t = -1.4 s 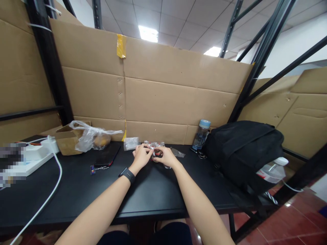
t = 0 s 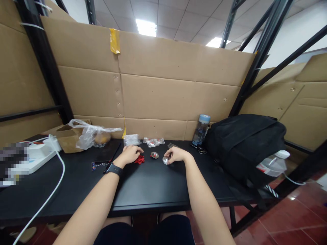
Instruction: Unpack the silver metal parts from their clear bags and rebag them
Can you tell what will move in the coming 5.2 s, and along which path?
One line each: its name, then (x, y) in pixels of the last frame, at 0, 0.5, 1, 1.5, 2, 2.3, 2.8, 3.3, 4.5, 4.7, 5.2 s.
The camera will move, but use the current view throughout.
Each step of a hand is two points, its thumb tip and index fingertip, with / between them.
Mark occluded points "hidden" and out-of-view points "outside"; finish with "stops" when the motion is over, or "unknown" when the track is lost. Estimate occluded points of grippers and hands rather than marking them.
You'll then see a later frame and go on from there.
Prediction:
clear plastic bag: (151, 142) (151, 142) (151, 142) (151, 142) (151, 142) (151, 142) (154, 141) (155, 145) (155, 148) (158, 145) (158, 138)
round silver metal part: (155, 155) (155, 155) (156, 157) (158, 149) (166, 159) stops
round silver metal part: hidden hidden hidden hidden hidden hidden hidden (155, 147) (154, 155) (155, 157) (155, 157)
left hand: (138, 153)/(143, 153) (152, 154)/(158, 155) (155, 156)/(154, 159) (152, 150)/(153, 150) (138, 157)/(139, 157) (147, 154)/(149, 151) (154, 146)/(154, 143) (153, 143)/(151, 146) (153, 143)/(154, 145) (154, 147)/(155, 144) (155, 147)/(153, 139)
right hand: (168, 165)/(164, 158) (165, 159)/(163, 153) (164, 158)/(162, 153) (153, 156)/(153, 147) (167, 165)/(167, 157) (166, 166)/(165, 158) (165, 162)/(165, 157) (163, 151)/(163, 148) (160, 142)/(159, 144) (163, 139)/(162, 141) (160, 143)/(162, 140)

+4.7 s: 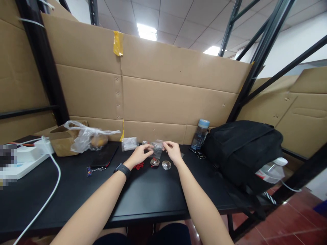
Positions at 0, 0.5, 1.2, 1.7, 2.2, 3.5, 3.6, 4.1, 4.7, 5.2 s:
clear plastic bag: (182, 154) (182, 154) (182, 154) (182, 154) (174, 152) (134, 141) (133, 140) (131, 143) hidden hidden
clear plastic bag: (157, 149) (158, 142) (178, 146) (174, 149) (173, 150) (133, 139) (132, 139) (130, 141) stops
round silver metal part: (155, 161) (155, 161) (155, 161) (155, 161) (155, 161) (155, 161) (155, 161) (155, 161) (158, 158) (157, 148)
left hand: (154, 151)/(155, 148) (155, 151)/(152, 143) (148, 148)/(152, 142) (151, 154)/(154, 152) (151, 155)/(154, 154) (132, 141)/(135, 139) (129, 144)/(133, 141) (139, 149)/(141, 147) (147, 153)/(150, 152) (155, 151)/(155, 152)
right hand: (163, 143)/(162, 145) (160, 147)/(162, 144) (180, 143)/(183, 138) (179, 151)/(175, 148) (179, 160)/(173, 154) (162, 151)/(161, 148) (162, 152)/(160, 149) (165, 170)/(160, 159) (156, 165)/(153, 157) (154, 153)/(155, 147)

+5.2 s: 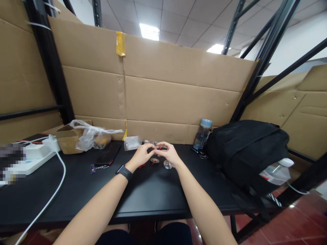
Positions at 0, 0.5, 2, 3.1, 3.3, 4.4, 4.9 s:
clear plastic bag: (160, 144) (160, 144) (160, 144) (160, 144) (160, 144) (167, 148) (168, 148)
round silver metal part: (159, 148) (168, 161) (167, 166) hidden hidden hidden hidden
round silver metal part: (154, 161) (154, 161) (158, 151) (167, 163) stops
left hand: (157, 150)/(157, 152) (141, 156)/(141, 158) (157, 154)/(156, 152) (146, 157)/(145, 156) (146, 155)/(145, 156) (147, 157)/(147, 157) (149, 158)/(149, 158)
right hand: (156, 152)/(156, 146) (170, 164)/(167, 157) (157, 162)/(156, 149) (167, 165)/(166, 158) (165, 150)/(163, 148) (171, 151)/(169, 150) (171, 149)/(171, 150)

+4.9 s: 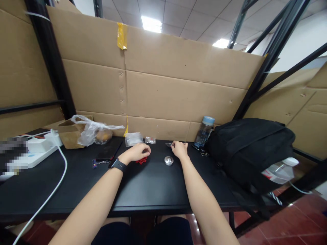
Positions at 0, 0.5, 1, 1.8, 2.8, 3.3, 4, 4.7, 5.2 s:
clear plastic bag: (170, 145) (162, 143) (162, 138) (157, 140) (176, 146) stops
round silver metal part: hidden (162, 141) (163, 137) (158, 140) (160, 153) (160, 152) (163, 146) (169, 152) (168, 160)
round silver metal part: hidden hidden (163, 139) (157, 142) (157, 155) stops
left hand: (150, 154)/(150, 154) (158, 147)/(159, 145) (154, 143)/(156, 140) (155, 141)/(154, 140) (158, 151)/(154, 155) (155, 150)/(155, 153) (158, 148)/(158, 148) (143, 148)/(141, 148) (151, 151)/(157, 151)
right hand: (172, 146)/(173, 147) (165, 140)/(165, 143) (166, 138)/(166, 142) (161, 143)/(162, 144) (158, 159)/(157, 151) (156, 158)/(156, 150) (159, 153)/(159, 144) (171, 158)/(167, 152) (170, 164)/(167, 158)

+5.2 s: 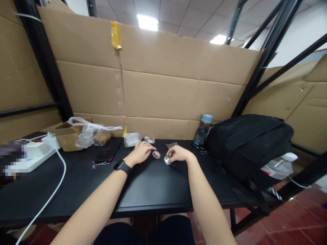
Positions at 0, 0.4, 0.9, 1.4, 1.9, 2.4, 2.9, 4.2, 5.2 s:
clear plastic bag: (171, 145) (171, 145) (171, 145) (171, 145) (171, 145) (169, 146) (166, 145) (135, 137) (130, 137)
round silver metal part: (156, 154) (155, 156) (160, 148) (170, 148) (168, 160) stops
left hand: (150, 151)/(156, 150) (155, 154)/(155, 158) (156, 148)/(158, 148) (147, 154)/(148, 153) (142, 156)/(145, 153) (143, 156)/(146, 154) (147, 149)/(150, 150) (137, 137)/(138, 137) (134, 144)/(133, 140)
right hand: (169, 163)/(166, 157) (167, 157)/(165, 154) (155, 155)/(154, 147) (171, 155)/(166, 146) (170, 163)/(164, 153) (168, 153)/(170, 145) (168, 147)/(168, 147) (160, 146)/(158, 144) (157, 149)/(155, 144)

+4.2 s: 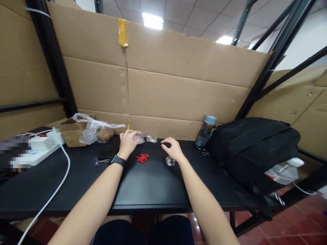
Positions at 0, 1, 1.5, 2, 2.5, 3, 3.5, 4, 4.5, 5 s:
clear plastic bag: (139, 136) (133, 136) stops
clear plastic bag: (152, 139) (152, 139) (150, 139) (167, 144) (158, 143) (160, 137) (160, 138) (162, 142) (176, 147) (181, 147)
round silver metal part: hidden hidden hidden hidden (160, 142) (164, 137) (162, 139) (158, 144) (160, 149) (161, 145)
round silver metal part: hidden hidden hidden hidden hidden (164, 139) (162, 140) (157, 145) (162, 152) (162, 152)
left hand: (140, 136)/(141, 136) (136, 143)/(136, 138) (138, 142)/(137, 141) (137, 142)/(137, 134) (157, 144)/(157, 139) (150, 139)/(150, 138) (154, 139)/(154, 138) (157, 144)/(155, 145) (159, 149)/(158, 150) (156, 143)/(156, 145)
right hand: (163, 145)/(161, 144) (160, 148)/(158, 143) (152, 142)/(149, 140) (170, 146)/(169, 144) (161, 143)/(163, 141) (167, 139)/(168, 137) (166, 140)/(166, 139) (167, 141)/(168, 139) (177, 144)/(177, 138) (160, 151)/(158, 139)

